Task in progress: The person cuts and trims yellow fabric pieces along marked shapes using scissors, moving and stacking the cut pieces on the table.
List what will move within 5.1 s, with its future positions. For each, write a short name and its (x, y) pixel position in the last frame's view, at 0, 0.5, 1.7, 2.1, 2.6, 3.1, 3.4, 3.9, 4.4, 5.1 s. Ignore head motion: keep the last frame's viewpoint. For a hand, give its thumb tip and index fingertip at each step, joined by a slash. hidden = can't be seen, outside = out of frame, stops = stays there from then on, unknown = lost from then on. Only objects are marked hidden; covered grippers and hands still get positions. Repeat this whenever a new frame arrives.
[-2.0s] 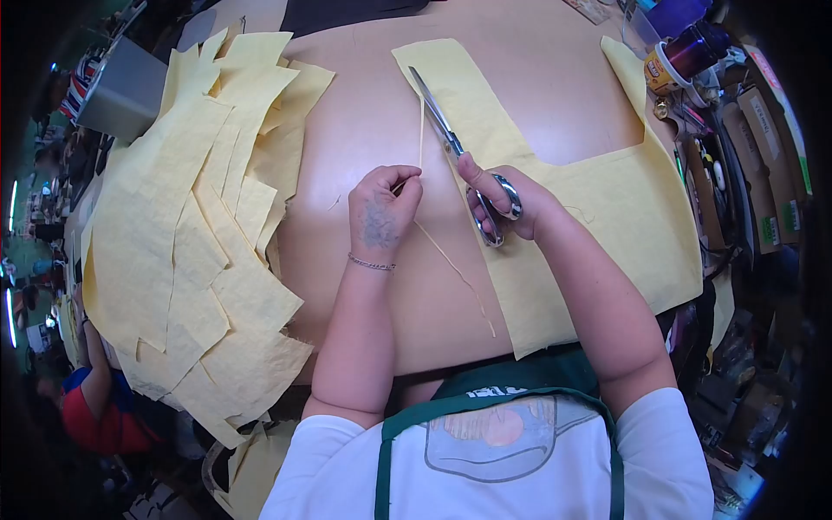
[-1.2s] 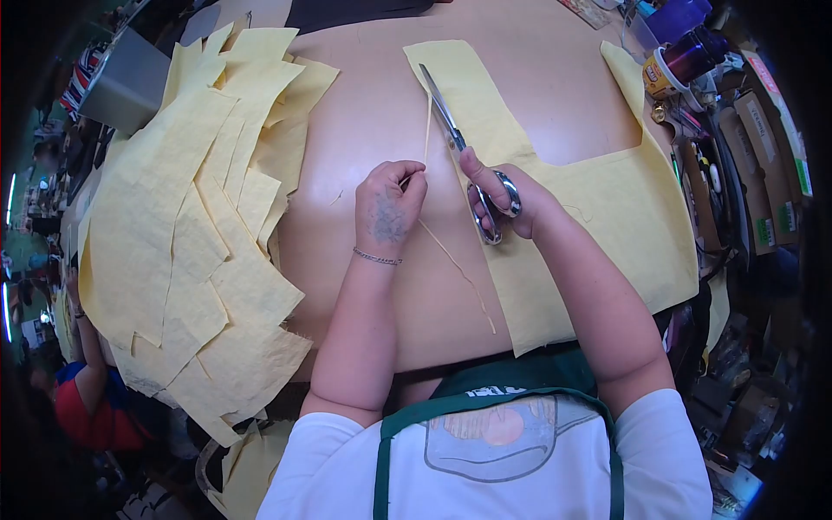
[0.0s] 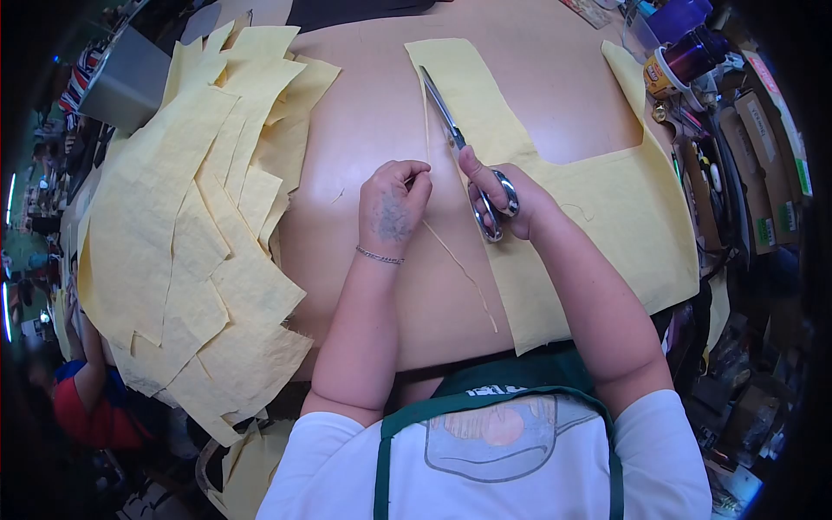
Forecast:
large metal scissors: (460, 140) (471, 194) (458, 143) (448, 125) (444, 119) (447, 122) (444, 116) (438, 107) (429, 95) (443, 86)
thin yellow fabric strip: (428, 182) (420, 179) (389, 169) (395, 166) (418, 171) (427, 173) stops
left hand: (422, 174)/(420, 168) (415, 165)/(413, 162) (376, 154)/(379, 151) (384, 159)/(387, 156) (410, 170)/(409, 169) (423, 172)/(420, 172) (424, 172)/(422, 173) (421, 172)/(421, 173) (417, 172)/(416, 171) (413, 170)/(413, 167)
right hand: (459, 150)/(478, 201) (478, 217)/(489, 260) (467, 144)/(477, 201) (447, 132)/(468, 184) (442, 129)/(466, 179) (437, 135)/(470, 179) (438, 125)/(466, 172) (429, 116)/(461, 160) (418, 103)/(450, 143) (449, 91)/(460, 139)

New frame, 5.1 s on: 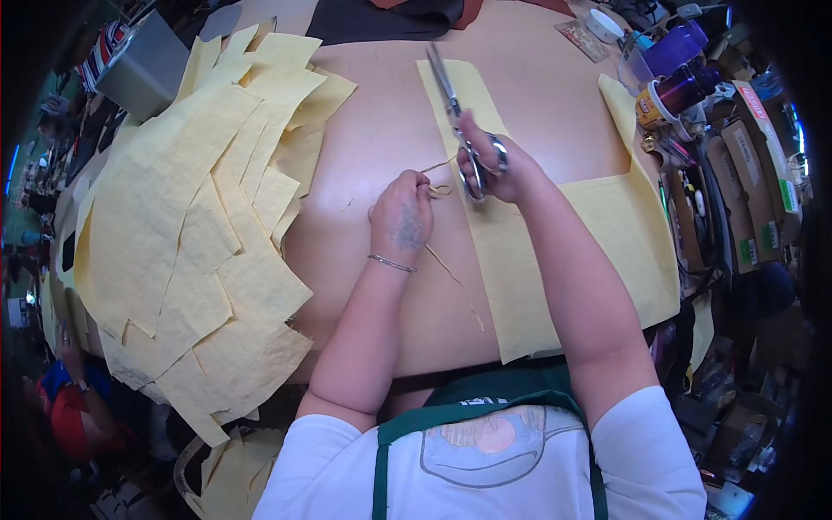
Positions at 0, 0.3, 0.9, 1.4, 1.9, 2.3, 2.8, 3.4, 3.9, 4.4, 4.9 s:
large metal scissors: (455, 110) (642, 219) (629, 257) (678, 316) (649, 350) (607, 358) (601, 376) (604, 390) (600, 377) stops
yellow bag-shaped fabric piece: (591, 234) (591, 234) (591, 234) (599, 289) (504, 253) (517, 267) (553, 281) (565, 284) hidden hidden hidden
thin yellow fabric strip: (433, 192) (431, 193) (346, 419) hidden hidden hidden hidden hidden hidden hidden hidden
left hand: (420, 187)/(420, 184) (422, 190)/(423, 184) (314, 435)/(313, 428) (565, 296)/(571, 258) (482, 293)/(440, 256) (495, 358)/(524, 313) (532, 368)/(551, 327) (553, 353)/(575, 324) unknown
right hand: (461, 116)/(465, 161) (618, 256)/(625, 254) (610, 291)/(636, 281) (659, 342)/(652, 347) (631, 380)/(625, 383) (594, 398)/(596, 392) (586, 418)/(589, 410) (599, 426)/(590, 424) (597, 411)/(582, 411) (596, 417)/(584, 419) (604, 415)/(586, 416)

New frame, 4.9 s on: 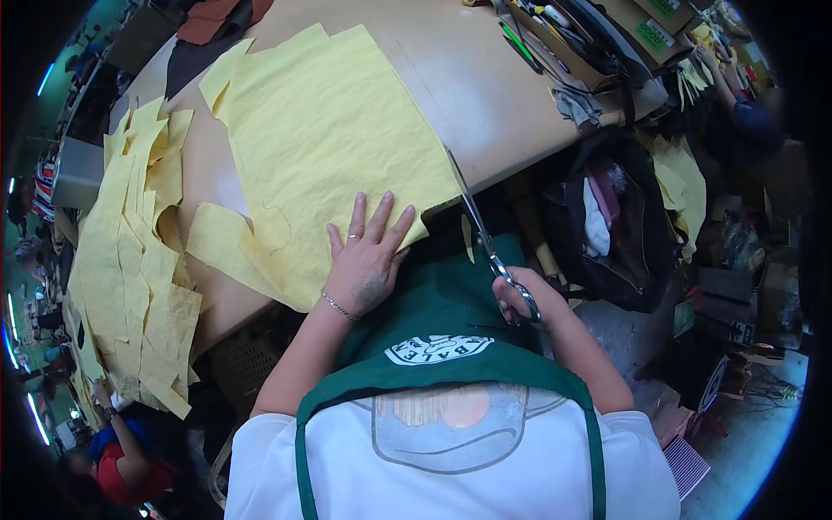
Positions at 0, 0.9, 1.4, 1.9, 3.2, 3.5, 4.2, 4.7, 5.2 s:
large metal scissors: (486, 242) (489, 243) (482, 228) (488, 239) (485, 214) (484, 206) (481, 191) (485, 200) (479, 175)
yellow bag-shaped fabric piece: hidden hidden (339, 168) hidden (354, 183) (356, 185) (360, 190) (361, 193) (364, 197)
right hand: (494, 286)/(500, 299) (486, 283)/(506, 301) (490, 264)/(495, 287) (483, 277)/(498, 298) (485, 242)/(493, 272) (481, 233)/(492, 265) (476, 207)/(477, 244) (469, 225)/(481, 250) (466, 183)/(469, 223)

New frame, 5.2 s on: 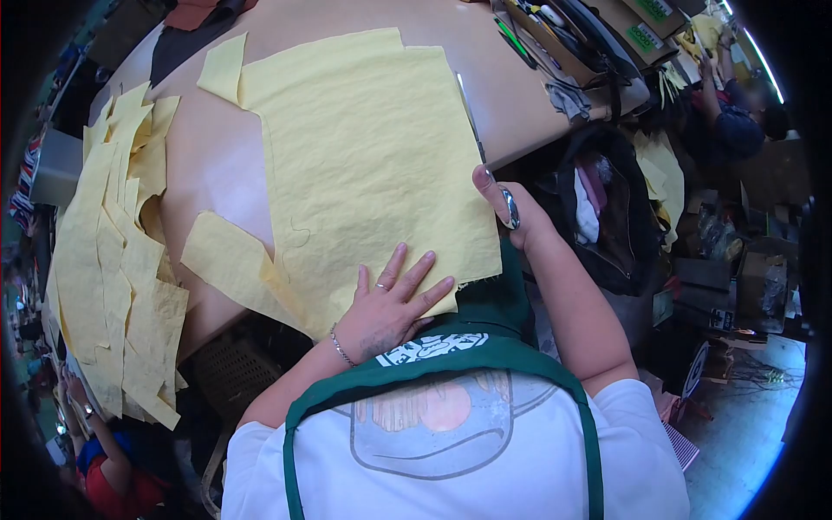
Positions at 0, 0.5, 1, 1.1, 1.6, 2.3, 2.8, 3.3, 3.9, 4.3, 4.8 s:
large metal scissors: (484, 161) (480, 150) (478, 146) (478, 142) (476, 131) (474, 131) (509, 125) (390, 55) (461, 65) (469, 94) (440, 146)
yellow bag-shaped fabric piece: (364, 183) (365, 185) (364, 187) (364, 187) (362, 189) (360, 186) (359, 184) (344, 159) (335, 156) (338, 145) (343, 151)
right hand: (474, 167)/(471, 209) (471, 156)/(462, 190) (466, 155)/(465, 191) (466, 149)/(463, 186) (466, 140)/(462, 170) (466, 142)/(464, 179) (498, 140)/(501, 172) (405, 90)/(425, 71) (463, 101)/(492, 93) (468, 138)/(497, 127) (450, 192)/(481, 169)

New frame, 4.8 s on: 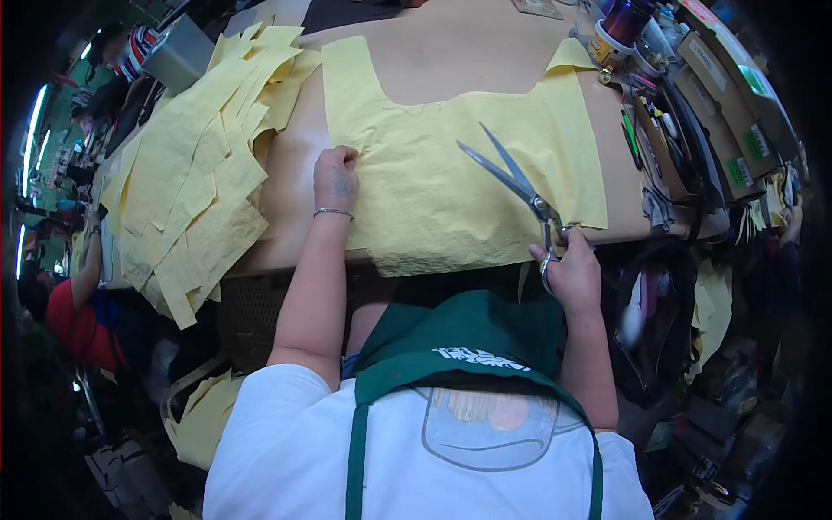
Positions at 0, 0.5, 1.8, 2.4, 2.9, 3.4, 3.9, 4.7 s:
large metal scissors: (541, 208) (596, 254) (556, 281) (573, 317) (568, 294) stops
yellow bag-shaped fabric piece: (462, 175) (441, 175) (462, 151) (459, 168) hidden hidden hidden hidden
left hand: (354, 160)/(354, 152) (458, 180)/(461, 169) (516, 76)/(504, 52) (506, 247)/(535, 220) unknown
right hand: (534, 249)/(565, 241) (573, 281)/(581, 297) (548, 317)/(561, 325) (564, 355)/(566, 362) (561, 331)/(557, 342) (562, 334)/(558, 348) (565, 328)/(555, 343) (557, 325)/(556, 347)

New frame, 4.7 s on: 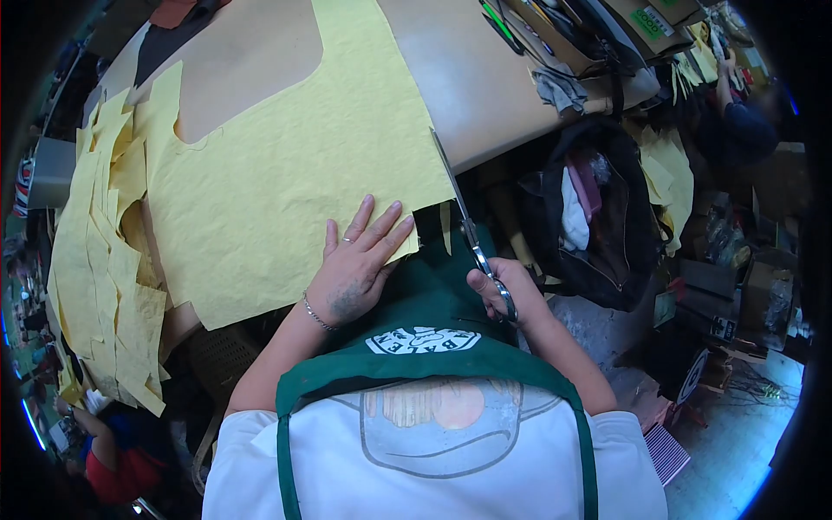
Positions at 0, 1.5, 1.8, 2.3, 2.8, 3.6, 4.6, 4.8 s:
large metal scissors: (471, 233) (466, 211) (464, 204) (463, 207) (465, 213) (461, 195) (467, 204) (464, 189)
yellow bag-shaped fabric piece: hidden (299, 206) (300, 209) (300, 210) (301, 213) (303, 219) stops
right hand: (465, 276)/(484, 293) (467, 253)/(468, 274) (463, 241)/(469, 269) (464, 247)/(465, 269) (463, 254)/(470, 275) (465, 231)/(466, 258) (458, 237)/(464, 265) (462, 220)/(460, 248)

